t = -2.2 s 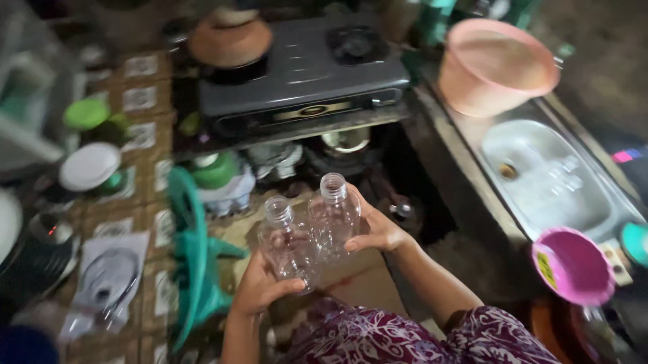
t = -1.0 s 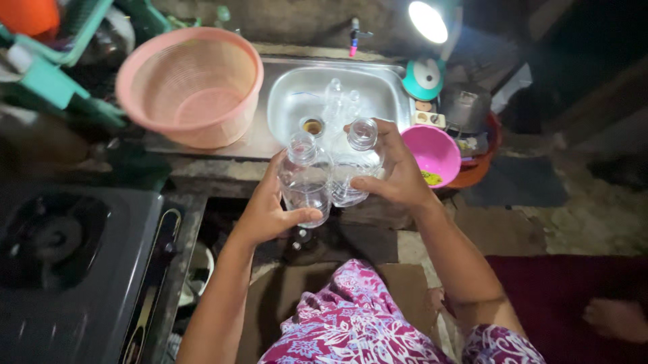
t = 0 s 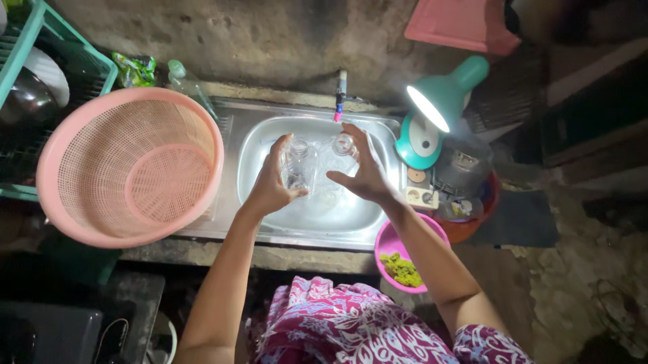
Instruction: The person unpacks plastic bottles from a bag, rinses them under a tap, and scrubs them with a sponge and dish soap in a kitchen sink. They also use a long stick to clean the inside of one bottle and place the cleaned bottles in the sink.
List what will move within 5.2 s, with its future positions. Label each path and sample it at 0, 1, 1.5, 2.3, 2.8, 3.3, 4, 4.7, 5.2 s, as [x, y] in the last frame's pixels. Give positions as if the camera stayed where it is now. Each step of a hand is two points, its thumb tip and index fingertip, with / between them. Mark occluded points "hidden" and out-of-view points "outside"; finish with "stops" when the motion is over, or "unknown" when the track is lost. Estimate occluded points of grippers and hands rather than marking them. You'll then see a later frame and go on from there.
clear plastic bottle: [298, 165] [296, 136] [302, 150] [313, 174] [325, 179] [327, 177] [310, 186] stops
clear plastic bottle: [342, 155] [308, 102] [305, 89] [316, 101] [316, 93] [313, 97] [294, 102] [212, 113] [107, 111]
left hand: [309, 191]/[288, 136] [289, 130]/[277, 97] [291, 138]/[288, 107] [308, 161]/[310, 130] [318, 170]/[323, 142] [321, 168]/[322, 137] [298, 135]/[269, 102] [223, 168]/[199, 110] [131, 180]/[95, 119]
right hand: [329, 175]/[342, 129] [302, 105]/[315, 84] [302, 93]/[305, 75] [315, 103]/[316, 85] [313, 99]/[311, 79] [310, 102]/[310, 91] [301, 71]/[303, 71] outside unknown

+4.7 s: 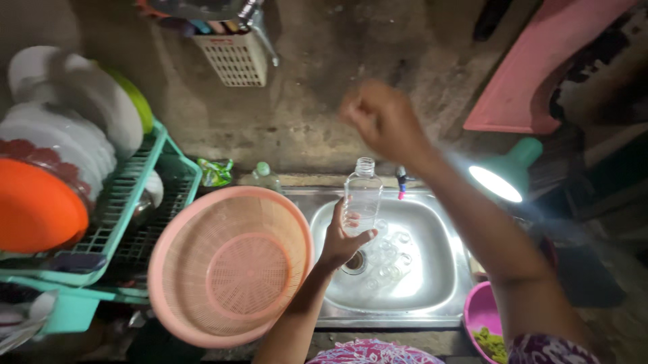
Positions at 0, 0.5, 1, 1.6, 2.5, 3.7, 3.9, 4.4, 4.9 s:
clear plastic bottle: [361, 198] [317, 199] [306, 197] [331, 185] [378, 198] [405, 221] [403, 224] [395, 233] [397, 228]
long wooden stick: hidden hidden hidden hidden [624, 215] [462, 266] [454, 271] [443, 278] [441, 282]
left hand: [373, 233]/[349, 198] [331, 240]/[302, 206] [322, 238]/[291, 206] [337, 228]/[310, 198] [366, 218]/[350, 179] [372, 202]/[377, 185] [373, 204]/[380, 187] [367, 192]/[380, 197] [369, 191]/[382, 192]

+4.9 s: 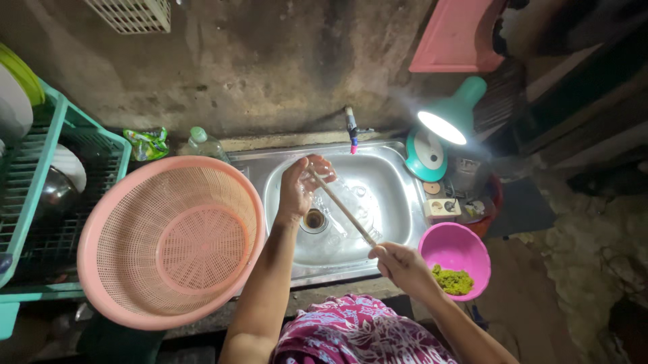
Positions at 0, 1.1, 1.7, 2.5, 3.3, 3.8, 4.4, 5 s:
clear plastic bottle: [334, 196] [345, 186] [349, 184] [341, 174] [346, 180] [342, 180] [350, 167] [343, 177]
long wooden stick: [375, 246] [385, 229] [386, 235] [377, 231] [382, 231] [376, 235] [378, 231] [372, 234]
left hand: [303, 158]/[319, 158] [321, 144]/[332, 144] [330, 142]/[338, 149] [308, 132]/[319, 132] [305, 137]/[319, 132] [315, 135]/[321, 136] [326, 155]/[330, 129] [307, 141]/[320, 134]
right hand: [378, 250]/[371, 261] [388, 236]/[382, 239] [387, 239]/[381, 244] [378, 237]/[371, 245] [380, 231]/[372, 238] [373, 238]/[369, 243] [382, 227]/[370, 238] [371, 234]/[360, 240]

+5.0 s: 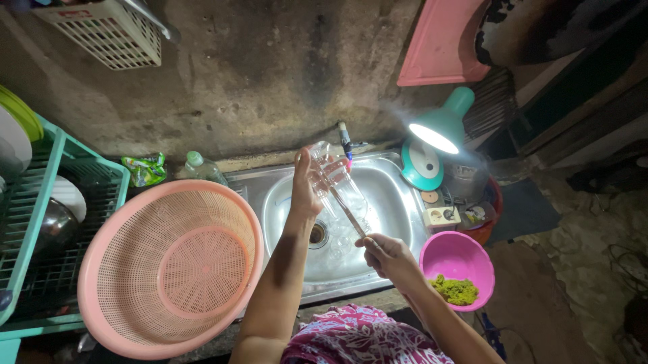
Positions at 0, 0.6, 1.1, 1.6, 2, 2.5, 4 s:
clear plastic bottle: [337, 186] [332, 181] [333, 183] [333, 184] [333, 180] [267, 153] [306, 154]
long wooden stick: [368, 241] [370, 240] [370, 240] [368, 241] [370, 238] [360, 235] [267, 212]
left hand: [302, 152]/[314, 146] [297, 149]/[309, 143] [296, 149]/[312, 144] [294, 151]/[311, 143] [294, 151]/[309, 143] [231, 132]/[229, 132] [267, 142]/[277, 149]
right hand: [366, 240]/[356, 247] [372, 241]/[362, 251] [372, 239]/[361, 249] [372, 239]/[361, 250] [373, 236]/[362, 247] [363, 240]/[351, 239] [264, 193]/[275, 183]

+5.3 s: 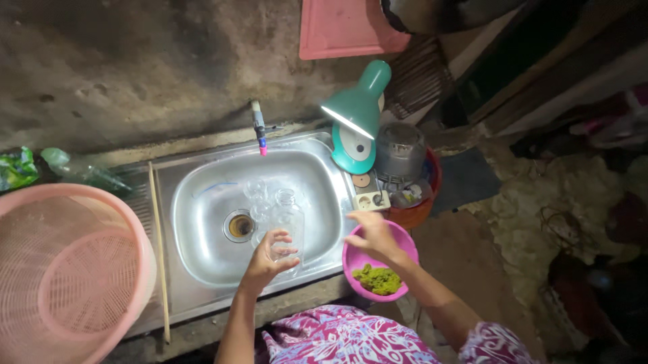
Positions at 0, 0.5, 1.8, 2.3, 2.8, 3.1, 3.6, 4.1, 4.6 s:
clear plastic bottle: [286, 233] [315, 244] [296, 262] [302, 263] [308, 270] [290, 267] [273, 211] [268, 188] [260, 179]
green dish soap bottle: [86, 171] [86, 171] [86, 171] [86, 171] [86, 171] [86, 171] [86, 171] [86, 171] [40, 182]
yellow-green sponge: [378, 279] [378, 279] [366, 250] [360, 256] [361, 278] [304, 319] stops
magenta plastic bowl: [380, 260] [396, 265] [374, 271] stops
left hand: [298, 262]/[288, 233] [314, 266]/[290, 231] [308, 281]/[288, 253] [309, 280]/[292, 254] [321, 280]/[294, 259] [315, 277]/[285, 252] [203, 219]/[191, 210] [46, 166]/[19, 171] [30, 169]/outside
right hand: [348, 242]/[351, 216] [405, 234]/[409, 223] [360, 234]/[365, 227] [351, 254]/[357, 248] [356, 274]/[360, 263] [309, 270]/[300, 240] [274, 217]/[280, 179] [268, 196]/[286, 170] [260, 189]/[279, 164]

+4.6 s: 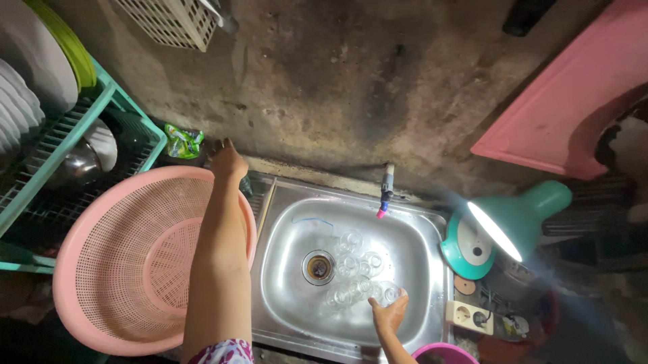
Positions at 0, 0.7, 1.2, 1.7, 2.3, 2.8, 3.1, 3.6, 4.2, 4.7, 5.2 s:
clear plastic bottle: [385, 298] [378, 359] stops
green dish soap bottle: [235, 172] [230, 230] outside outside outside outside outside outside outside outside outside
left hand: [237, 159]/[224, 139] [252, 173]/[251, 160] [375, 360]/[387, 344] outside outside outside outside outside outside outside outside
right hand: [369, 295]/[404, 286] [381, 319]/[406, 303] outside/[404, 350] outside outside outside outside outside outside outside outside

